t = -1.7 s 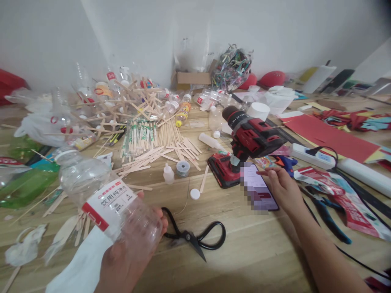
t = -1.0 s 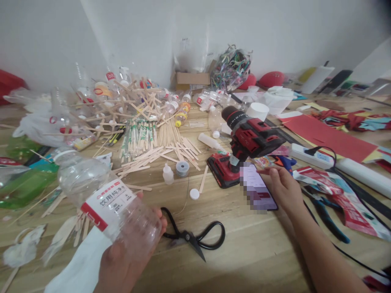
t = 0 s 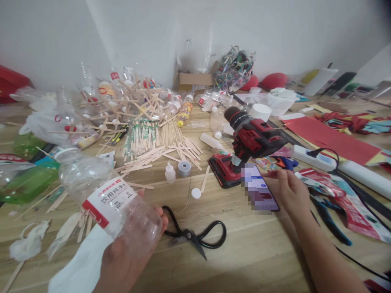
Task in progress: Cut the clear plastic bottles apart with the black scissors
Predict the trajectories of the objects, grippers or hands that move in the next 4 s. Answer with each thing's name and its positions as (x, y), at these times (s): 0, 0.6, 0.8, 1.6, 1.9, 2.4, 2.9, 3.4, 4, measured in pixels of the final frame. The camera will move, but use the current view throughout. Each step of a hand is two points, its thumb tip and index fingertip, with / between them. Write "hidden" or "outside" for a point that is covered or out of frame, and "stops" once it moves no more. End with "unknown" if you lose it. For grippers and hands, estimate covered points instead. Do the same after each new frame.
clear plastic bottle with red and white label: (112, 203) (111, 201) (110, 201) (106, 204) (102, 203) (115, 197) (123, 200) (120, 209) (121, 209)
black scissors: (192, 236) (192, 236) (192, 236) (185, 234) (192, 236) (170, 228) (169, 224) (164, 224) (155, 230)
left hand: (116, 239)/(140, 195) (115, 239)/(139, 195) (112, 238)/(138, 194) (105, 232)/(133, 198) (100, 220)/(123, 196) (119, 212)/(131, 202) (114, 209)/(131, 196) (115, 205)/(127, 193) (120, 203)/(134, 194)
right hand: (276, 169)/(266, 176) (277, 177)/(267, 185) (288, 177)/(273, 183) (195, 238)/(193, 234) (192, 241)/(187, 232) (164, 232)/(164, 227) (160, 234)/(163, 229) (168, 224)/(167, 227) (163, 227)/(159, 222)

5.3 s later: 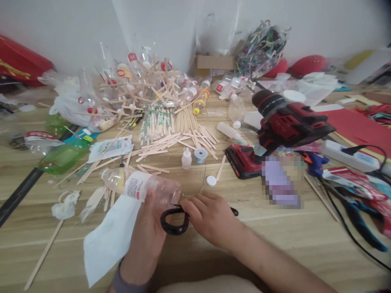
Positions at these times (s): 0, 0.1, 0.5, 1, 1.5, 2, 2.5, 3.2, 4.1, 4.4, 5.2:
clear plastic bottle with red and white label: (142, 186) (141, 187) (141, 186) (135, 187) (139, 185) (134, 187) (134, 187) (144, 189) (130, 191) (129, 188) (120, 193)
black scissors: (186, 214) (188, 207) (186, 204) (188, 202) (192, 206) (192, 213) (193, 207) (198, 206) (195, 220) (191, 208) (197, 207)
left hand: (154, 185)/(164, 181) (155, 185)/(160, 179) (155, 183)/(160, 177) (152, 185)/(155, 178) (157, 183)/(159, 181) (154, 187)/(158, 180) (156, 188)/(157, 180) (132, 181)/(147, 175) (142, 190)/(156, 179) (148, 189)/(154, 178) (150, 199)/(158, 179)
right hand: (188, 204)/(183, 212) (187, 204)/(183, 210) (184, 204)/(179, 200) (186, 202)/(182, 206) (182, 208)/(185, 212) (173, 210)/(185, 217) (178, 210)/(187, 215) (181, 206)/(189, 216) (182, 209)/(182, 215) (179, 207)/(182, 212) (181, 208)/(186, 216)

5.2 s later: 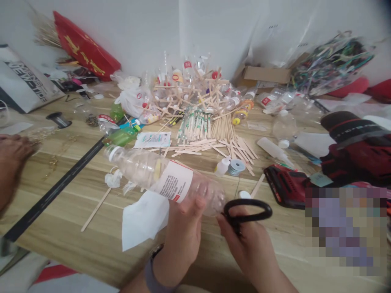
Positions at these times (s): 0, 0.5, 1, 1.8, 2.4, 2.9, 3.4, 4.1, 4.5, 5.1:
clear plastic bottle with red and white label: (170, 180) (173, 181) (182, 182) (182, 185) (185, 183) (185, 183) (188, 178) (193, 179) stops
black scissors: (237, 218) (242, 224) (240, 238) (249, 236) (243, 254) (251, 237) (248, 252) (249, 235) (244, 238) (245, 238)
left hand: (199, 193)/(200, 178) (200, 201)/(205, 186) (203, 206)/(206, 189) (210, 212)/(206, 190) (209, 203)/(185, 173) (209, 212)/(181, 173) (206, 199)/(188, 175) (198, 196)/(194, 179) unknown
right hand: (220, 212)/(221, 223) (221, 222)/(227, 237) (215, 235)/(217, 244) (222, 236)/(226, 248) (238, 226)/(229, 228) (226, 235)/(235, 253) (227, 231)/(229, 244) (226, 234)/(236, 251) (223, 238)/(233, 254) (225, 230)/(228, 246)

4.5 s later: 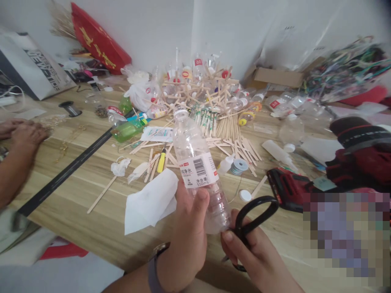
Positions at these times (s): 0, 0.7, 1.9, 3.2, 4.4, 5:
clear plastic bottle with red and white label: (197, 171) (196, 171) (195, 172) (191, 176) (200, 181) (195, 174)
black scissors: (243, 231) (244, 230) (236, 247) (259, 249) (242, 249) (246, 228)
right hand: (223, 229)/(231, 245) (225, 222)/(227, 236) (240, 227)/(228, 219) (228, 222)/(228, 239) (229, 223)/(235, 219) (241, 198)/(233, 202)

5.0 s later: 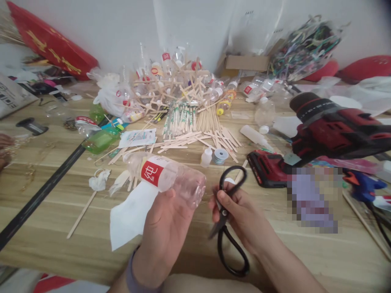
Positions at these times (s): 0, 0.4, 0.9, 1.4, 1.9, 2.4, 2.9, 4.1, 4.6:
clear plastic bottle with red and white label: (165, 176) (156, 171) (155, 172) (155, 173) (161, 175) (158, 175) (156, 179) (162, 164) (167, 166)
black scissors: (224, 217) (224, 217) (225, 215) (220, 223) (219, 214) (236, 222) (218, 217) (216, 219) (224, 216)
left hand: (177, 183)/(181, 171) (175, 186)/(178, 173) (171, 196)/(189, 172) (171, 204)/(176, 171) (168, 211)/(188, 180) (173, 211)/(185, 179) (173, 219)/(176, 178) (178, 195)/(186, 173) (183, 205)/(189, 179)
right hand: (214, 190)/(213, 194) (207, 194)/(214, 197) (203, 195)/(214, 197) (207, 207)/(208, 204) (209, 218)/(209, 215) (212, 218)/(213, 217) (209, 215)/(204, 209) (204, 214)/(203, 211) (206, 221)/(209, 227)

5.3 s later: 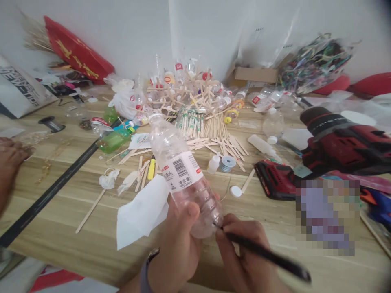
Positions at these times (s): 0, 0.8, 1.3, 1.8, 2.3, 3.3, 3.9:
black scissors: (249, 244) (231, 225) (241, 230) (244, 260) (244, 231) (245, 232) (241, 227)
left hand: (196, 199)/(200, 185) (194, 199)/(202, 186) (199, 199)/(206, 189) (200, 202)/(202, 187) (193, 202)/(202, 189) (194, 201)/(198, 186) (197, 208)/(205, 188)
right hand: (218, 232)/(223, 241) (218, 220)/(216, 224) (219, 231)/(225, 240) (216, 245)/(227, 255) (222, 231)/(227, 241) (222, 231)/(226, 240) (224, 232)/(228, 244)

